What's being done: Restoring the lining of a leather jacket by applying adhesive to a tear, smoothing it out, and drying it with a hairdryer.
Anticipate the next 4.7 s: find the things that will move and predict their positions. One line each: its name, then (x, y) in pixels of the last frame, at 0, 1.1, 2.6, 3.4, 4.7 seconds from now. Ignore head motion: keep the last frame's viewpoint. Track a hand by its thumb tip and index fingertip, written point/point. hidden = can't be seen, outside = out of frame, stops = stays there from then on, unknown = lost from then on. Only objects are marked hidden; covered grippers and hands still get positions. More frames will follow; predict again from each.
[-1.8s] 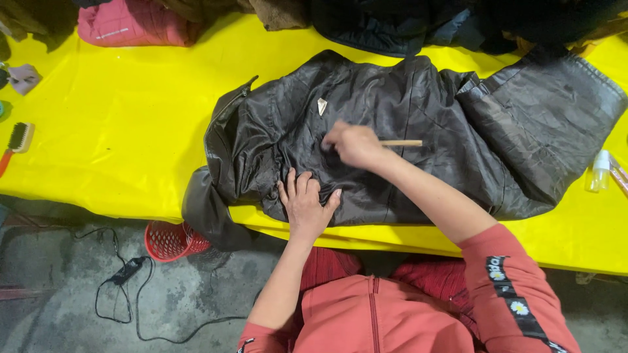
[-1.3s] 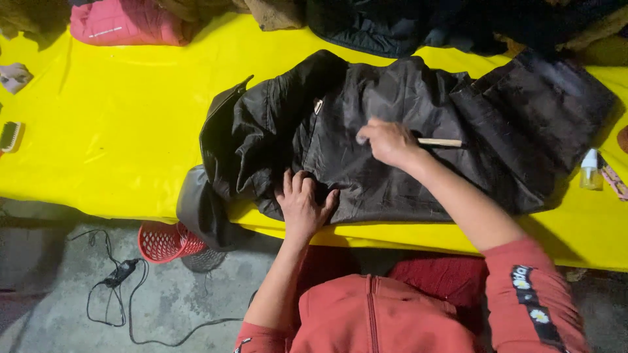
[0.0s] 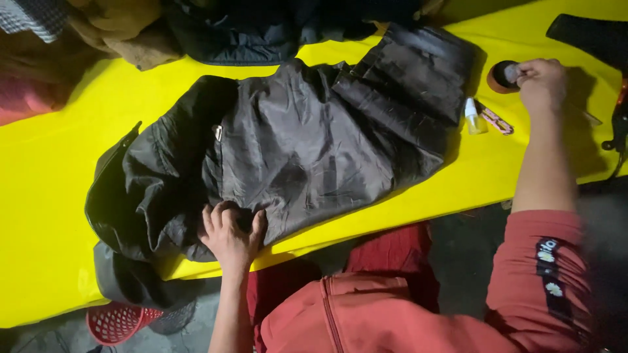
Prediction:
wooden-handled applicator brush: (557, 96) (495, 87) stops
small clear spray bottle with white cap: (474, 117) (312, 119) (270, 120) (250, 155) (276, 122)
left hand: (261, 214)/(237, 215) (263, 215)/(250, 200) (235, 163)/(221, 142) (249, 198)/(212, 151) (254, 193)/(215, 149)
right hand: (525, 80)/(517, 69) (304, 128)/(290, 104) (262, 123)/(258, 108) (245, 162)/(229, 150) (271, 133)/(263, 111)

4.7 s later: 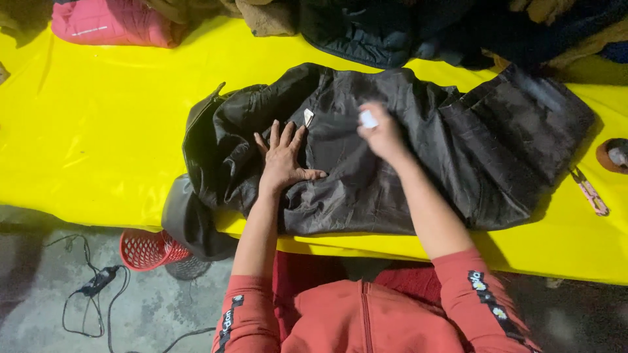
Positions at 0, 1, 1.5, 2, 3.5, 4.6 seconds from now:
small clear spray bottle with white cap: (370, 121) (384, 111) (344, 147) (367, 149) (351, 143) (325, 154)
right hand: (360, 129)/(362, 106) (374, 113)/(379, 91) (339, 155)/(332, 136) (359, 161)/(348, 141) (343, 151)/(337, 134) (319, 164)/(307, 148)

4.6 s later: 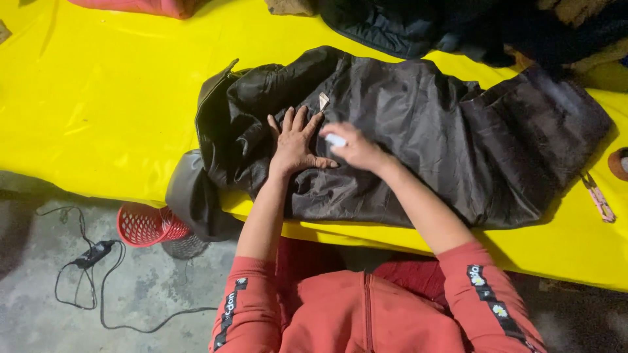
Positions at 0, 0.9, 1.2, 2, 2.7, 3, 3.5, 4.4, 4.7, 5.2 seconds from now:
small clear spray bottle with white cap: (339, 141) (399, 137) (399, 135) outside outside outside outside hidden hidden hidden
pink thread snips: (599, 198) (599, 198) (599, 198) (599, 198) (588, 186) (584, 191) (563, 152) (337, 139) (340, 134) (341, 133)
left hand: (336, 169)/(322, 113) (338, 171)/(320, 112) (337, 171)/(321, 112) (318, 133)/(323, 115) (322, 133)/(322, 115) (326, 137)/(316, 109) (329, 139)/(306, 107) (310, 130)/(300, 127) (304, 127)/(299, 127) (300, 110)/(301, 116)
right hand: (331, 151)/(320, 134) (387, 145)/(384, 123) (389, 140)/(386, 121) (618, 176)/outside (578, 183)/(590, 179) (569, 189)/(589, 176) (572, 139)/(567, 128) (328, 143)/(332, 129) (330, 138)/(335, 124) (323, 135)/(324, 127)

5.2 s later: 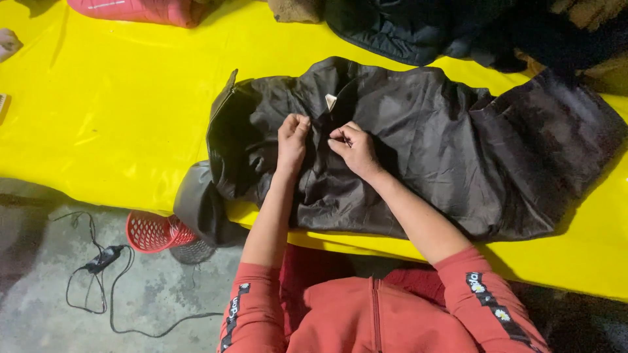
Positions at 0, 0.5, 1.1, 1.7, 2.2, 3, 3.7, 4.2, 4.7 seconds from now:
left hand: (305, 118)/(306, 125) (313, 125)/(313, 126) (314, 124)/(315, 128) (323, 127)/(325, 131) (323, 128)/(326, 134) (324, 125)/(325, 132) (327, 136)/(321, 143) (327, 134)/(324, 140) (327, 135)/(326, 140)
right hand: (329, 143)/(330, 135) (319, 141)/(329, 148) (337, 129)/(340, 135) (322, 138)/(333, 135) (331, 133)/(334, 137) (330, 145)/(336, 144) (335, 145)/(336, 130) (334, 145)/(335, 134) (335, 142)/(336, 136)

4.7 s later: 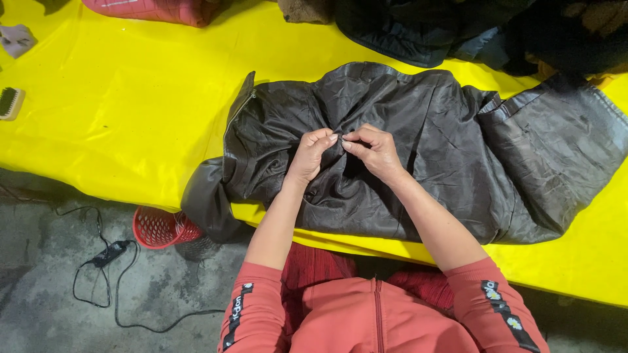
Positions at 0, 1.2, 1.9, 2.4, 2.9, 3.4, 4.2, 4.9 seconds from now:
pink thread snips: (356, 143) (369, 137) (370, 140) (372, 136) (366, 142) (366, 142) (354, 142) (349, 147)
right hand: (342, 142)/(344, 137) (350, 136)/(352, 138) (348, 138)/(353, 135) (352, 133)/(357, 131) (344, 142)/(353, 143) (349, 139)/(352, 142) (345, 142)/(347, 130) (339, 148)/(340, 140)

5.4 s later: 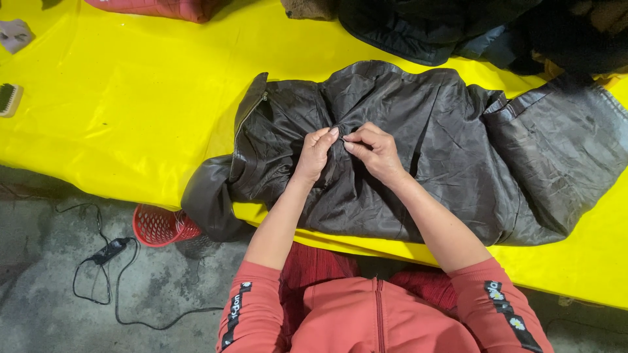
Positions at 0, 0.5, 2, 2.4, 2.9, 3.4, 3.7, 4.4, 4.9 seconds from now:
pink thread snips: (354, 144) (361, 143) (372, 139) (361, 147) (368, 142) (347, 151) (342, 147) (344, 151) (354, 150)
left hand: (334, 133)/(339, 137) (336, 133)/(340, 140) (338, 146)/(338, 152) (333, 135)/(335, 141) (338, 148)/(340, 148) (334, 143)/(336, 143) stops
right hand: (345, 144)/(345, 138) (342, 142)/(351, 143) (351, 138)/(358, 143) (337, 153)/(350, 150) (349, 143)/(354, 146) (332, 156)/(333, 141) (337, 150)/(328, 135) (336, 156)/(340, 145) (339, 154)/(342, 142)

